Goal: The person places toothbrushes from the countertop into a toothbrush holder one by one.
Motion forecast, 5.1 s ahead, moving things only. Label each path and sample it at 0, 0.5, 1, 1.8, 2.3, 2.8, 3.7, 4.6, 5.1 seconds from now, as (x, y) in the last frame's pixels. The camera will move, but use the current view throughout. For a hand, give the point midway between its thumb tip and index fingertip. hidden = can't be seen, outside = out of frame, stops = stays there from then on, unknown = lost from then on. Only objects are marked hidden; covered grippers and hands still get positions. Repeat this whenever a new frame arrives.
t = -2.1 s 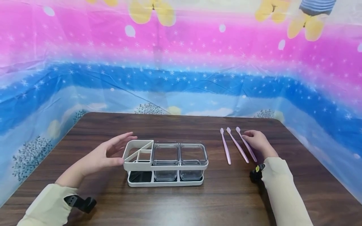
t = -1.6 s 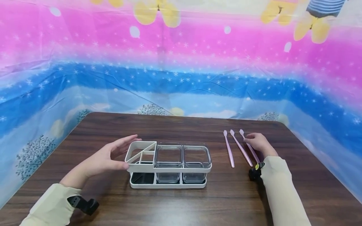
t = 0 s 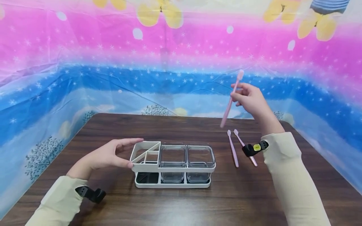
pink toothbrush: (231, 99) (184, 98) (154, 127) (149, 151) stops
right hand: (224, 92) (178, 90) (150, 120) (146, 144) (144, 145) (145, 144) (228, 121) (236, 136) (235, 140)

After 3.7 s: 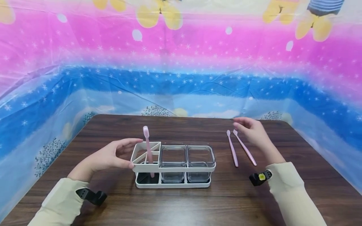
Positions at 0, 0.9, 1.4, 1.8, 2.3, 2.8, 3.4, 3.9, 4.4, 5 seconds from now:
pink toothbrush: (245, 148) (245, 148) (244, 147) (244, 147) (243, 148) (244, 145) (241, 122) (221, 112) (187, 117) (166, 134)
right hand: (227, 121) (236, 136) (234, 140) (235, 140) (235, 140) (234, 136) (234, 113) (215, 103) (184, 114) (165, 128)

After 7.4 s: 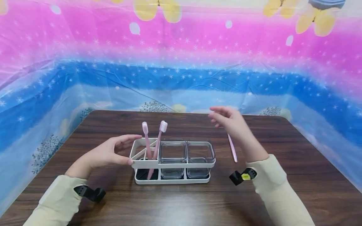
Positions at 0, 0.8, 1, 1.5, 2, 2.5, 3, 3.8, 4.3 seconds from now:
pink toothbrush: (232, 146) (232, 146) (232, 146) (232, 144) (232, 144) (229, 136) (225, 118) (176, 113) (157, 132)
right hand: (205, 112) (226, 125) (225, 129) (224, 135) (225, 136) (223, 127) (221, 107) (173, 112) (155, 130)

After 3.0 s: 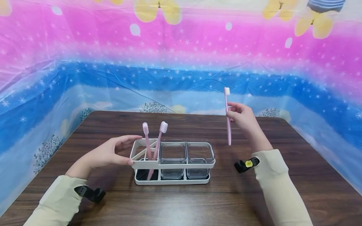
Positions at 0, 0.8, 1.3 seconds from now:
pink toothbrush: (228, 117) (177, 113) (158, 131)
right hand: (221, 108) (174, 112) (155, 131)

